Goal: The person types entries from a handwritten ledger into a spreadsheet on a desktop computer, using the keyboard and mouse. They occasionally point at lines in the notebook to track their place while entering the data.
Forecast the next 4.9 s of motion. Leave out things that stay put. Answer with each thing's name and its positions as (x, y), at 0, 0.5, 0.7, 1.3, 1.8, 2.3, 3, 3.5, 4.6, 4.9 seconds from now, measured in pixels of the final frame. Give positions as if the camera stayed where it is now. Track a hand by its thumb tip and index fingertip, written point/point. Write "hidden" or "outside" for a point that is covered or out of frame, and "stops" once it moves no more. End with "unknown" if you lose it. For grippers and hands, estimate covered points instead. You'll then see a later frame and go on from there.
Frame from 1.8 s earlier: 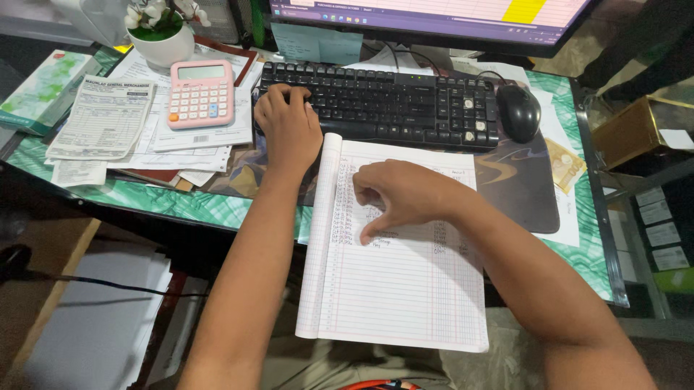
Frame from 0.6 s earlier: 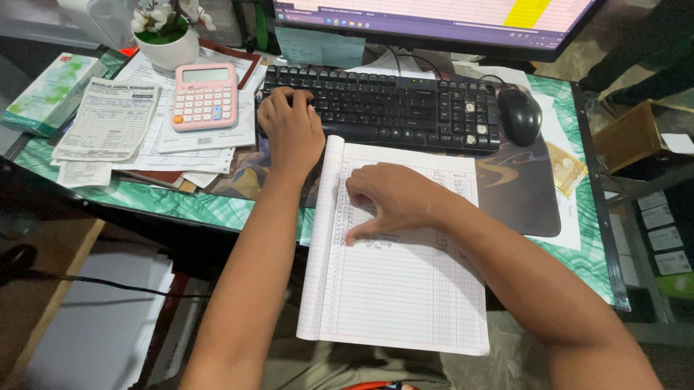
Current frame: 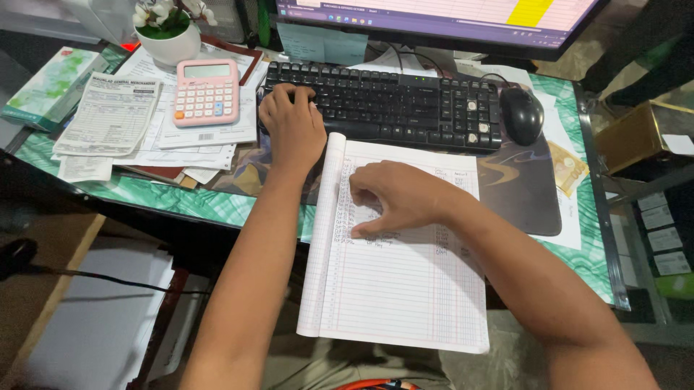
right hand: (357, 235)/(369, 203) (371, 233)/(372, 206) (357, 234)/(371, 208) (365, 236)/(374, 210) (389, 240)/(387, 215) (410, 244)/(407, 220) (393, 238)/(406, 216) (427, 243)/(418, 218) (431, 162)/(444, 157) (436, 148)/(435, 143)

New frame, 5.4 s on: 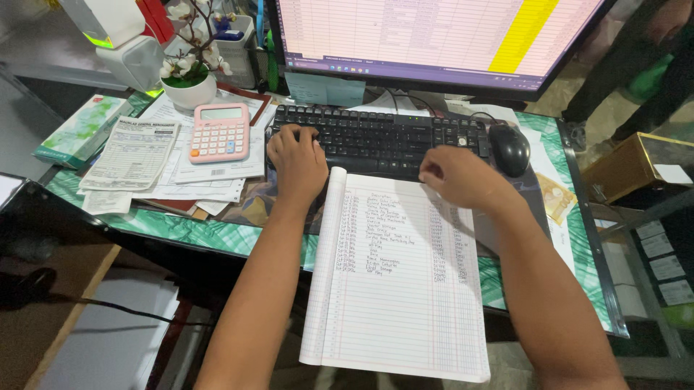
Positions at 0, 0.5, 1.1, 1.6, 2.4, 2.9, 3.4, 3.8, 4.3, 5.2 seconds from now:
left hand: (318, 144)/(314, 133) (314, 145)/(309, 133) (316, 146)/(309, 134) (315, 146)/(310, 134) (317, 142)/(314, 131) (457, 164)/(433, 138) (472, 157)/(443, 133) (467, 157)/(439, 131) (464, 157)/(438, 131) (397, 171)/(390, 145)
right hand: (425, 177)/(428, 174) (498, 135)/(501, 131) (490, 143)/(493, 126) (491, 143)/(492, 128) (491, 142)/(494, 124) (503, 143)/(506, 128) (502, 139)/(505, 124) (498, 138)/(500, 124) (497, 138)/(499, 124) (445, 173)/(438, 158)

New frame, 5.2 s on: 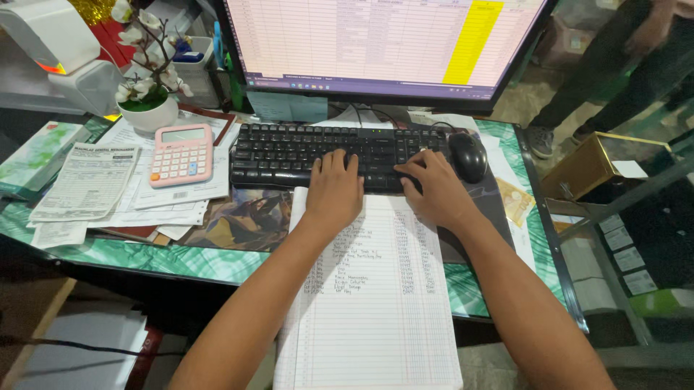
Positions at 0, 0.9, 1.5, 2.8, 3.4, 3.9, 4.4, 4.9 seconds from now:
right hand: (404, 183)/(397, 169) (423, 179)/(418, 167) (435, 186)/(426, 184) (431, 172)/(419, 157) (427, 167)/(416, 155) (438, 168)/(422, 138) (429, 173)/(417, 164) (433, 181)/(422, 176)

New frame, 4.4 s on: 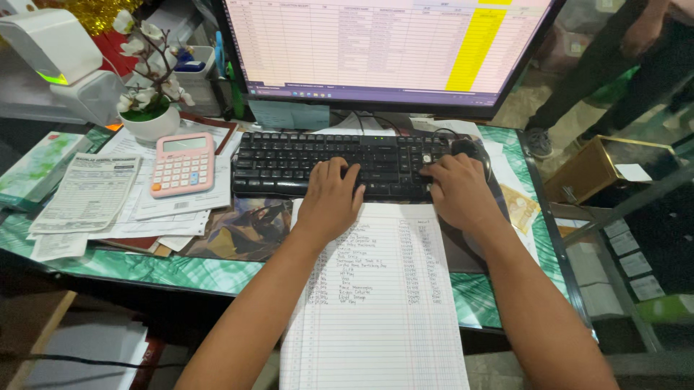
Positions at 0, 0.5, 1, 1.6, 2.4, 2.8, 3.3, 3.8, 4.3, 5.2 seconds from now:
left hand: (362, 190)/(355, 166) (363, 190)/(355, 166) (363, 189)/(355, 166) (362, 189)/(354, 166) (362, 189)/(354, 166) (351, 170)/(347, 156) (298, 167)/(292, 158) (300, 165)/(294, 159) (329, 190)/(312, 166) (340, 214)/(327, 173)
right hand: (435, 182)/(423, 173) (439, 190)/(428, 185) (432, 192)/(423, 184) (428, 197)/(419, 188) (426, 193)/(420, 186) (422, 194)/(419, 186) (394, 211)/(396, 191) (346, 297)/(338, 246) (350, 272)/(352, 227) (347, 296)/(332, 251)

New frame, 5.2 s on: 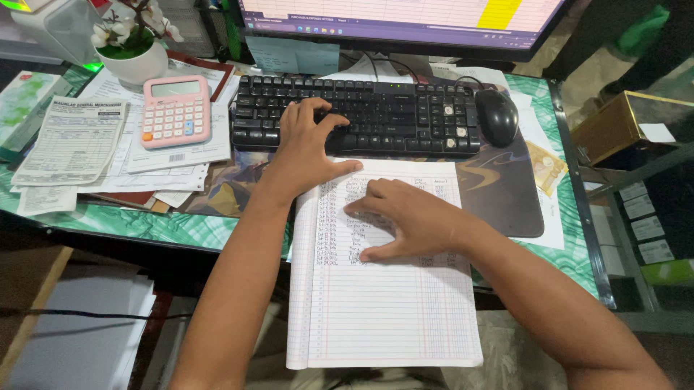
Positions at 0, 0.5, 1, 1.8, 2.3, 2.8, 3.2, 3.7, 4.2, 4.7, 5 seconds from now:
left hand: (357, 172)/(344, 125) (359, 173)/(345, 127) (359, 172)/(346, 128) (359, 173)/(346, 131) (362, 173)/(350, 131) (351, 144)/(335, 117) (340, 141)/(328, 121) (277, 124)/(273, 104) (283, 132)/(280, 109) (295, 126)/(294, 112) (289, 137)/(289, 113)
right hand: (366, 260)/(349, 212) (364, 258)/(350, 213) (377, 254)/(354, 213) (435, 260)/(381, 199) (440, 260)/(386, 204) (440, 263)/(385, 203) (387, 261)/(364, 205) (331, 174)/(327, 143) (312, 131)/(309, 108) (324, 133)/(321, 111) (337, 140)/(326, 118)

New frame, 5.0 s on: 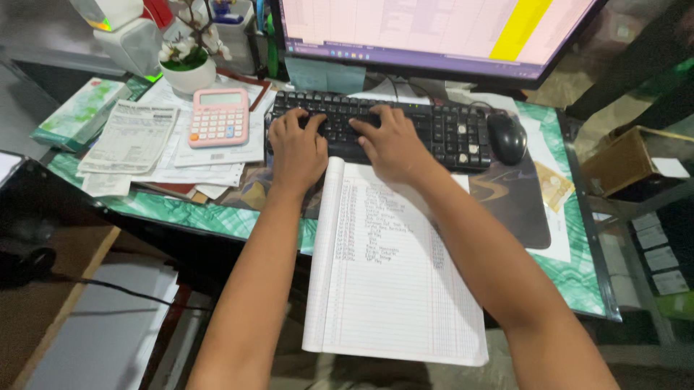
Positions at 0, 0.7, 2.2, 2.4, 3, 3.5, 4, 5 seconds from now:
right hand: (361, 142)/(352, 123) (377, 150)/(360, 129) (381, 138)/(366, 116) (380, 141)/(364, 123) (437, 164)/(414, 148) (416, 160)/(406, 148) (406, 164)/(398, 147) (399, 142)/(402, 119)

